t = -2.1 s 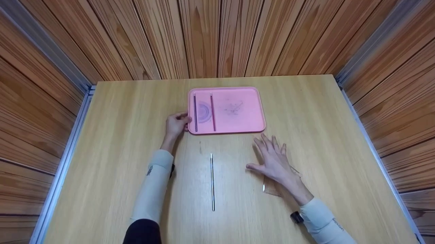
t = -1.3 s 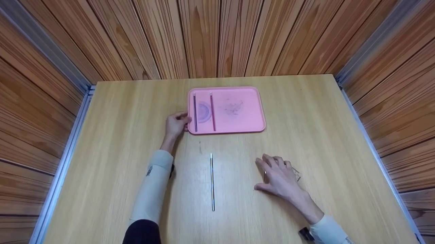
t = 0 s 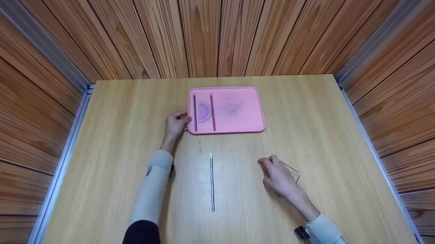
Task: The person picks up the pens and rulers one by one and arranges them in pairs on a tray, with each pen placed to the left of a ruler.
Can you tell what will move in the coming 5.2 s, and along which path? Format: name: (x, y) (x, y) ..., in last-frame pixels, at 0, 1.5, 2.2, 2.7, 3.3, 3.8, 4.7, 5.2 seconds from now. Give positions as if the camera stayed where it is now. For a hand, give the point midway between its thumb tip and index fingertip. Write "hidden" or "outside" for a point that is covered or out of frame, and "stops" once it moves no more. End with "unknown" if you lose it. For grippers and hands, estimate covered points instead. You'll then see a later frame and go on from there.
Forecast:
clear right-angle set square: (270, 183) (268, 173) (252, 138) (237, 118) (227, 113) (224, 114) stops
right hand: (266, 170) (266, 160) (249, 127) (236, 106) (226, 98) (224, 101) (223, 104) (225, 107)

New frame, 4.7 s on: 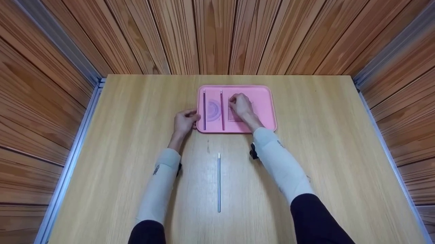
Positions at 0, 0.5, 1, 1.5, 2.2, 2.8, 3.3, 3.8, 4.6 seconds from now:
dark striped pencil: (219, 182) (219, 182) (219, 182) (219, 182) (219, 182) (219, 183) (223, 180) (226, 177) (251, 124)
right hand: (233, 103) (235, 106) (230, 124) (227, 137) (220, 161) (220, 175) (223, 177) (226, 173) (252, 121)

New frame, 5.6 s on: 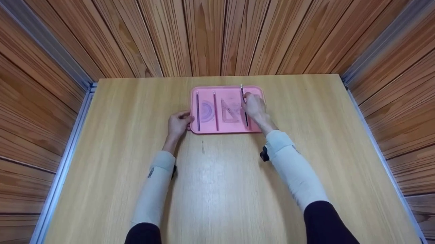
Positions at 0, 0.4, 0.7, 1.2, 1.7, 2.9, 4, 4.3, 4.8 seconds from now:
right hand: (247, 101) (244, 106) (243, 106) (241, 105) (244, 108) (268, 135) (286, 162) (288, 166) (291, 167)

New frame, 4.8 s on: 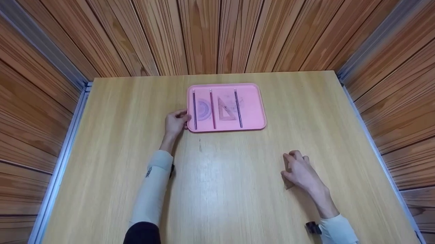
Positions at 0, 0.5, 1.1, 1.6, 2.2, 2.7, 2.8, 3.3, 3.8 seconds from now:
clear isosceles set square: (290, 174) (291, 176) (294, 177) (293, 179) (292, 177) (289, 177) (289, 176) (289, 174) (287, 160)
right hand: (287, 164) (289, 169) (291, 171) (294, 177) (293, 179) (291, 173) (290, 172) (288, 169) (287, 152)

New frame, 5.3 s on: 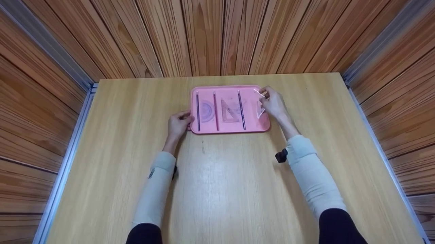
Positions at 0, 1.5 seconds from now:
clear isosceles set square: (261, 102) (251, 110)
right hand: (264, 96) (255, 106)

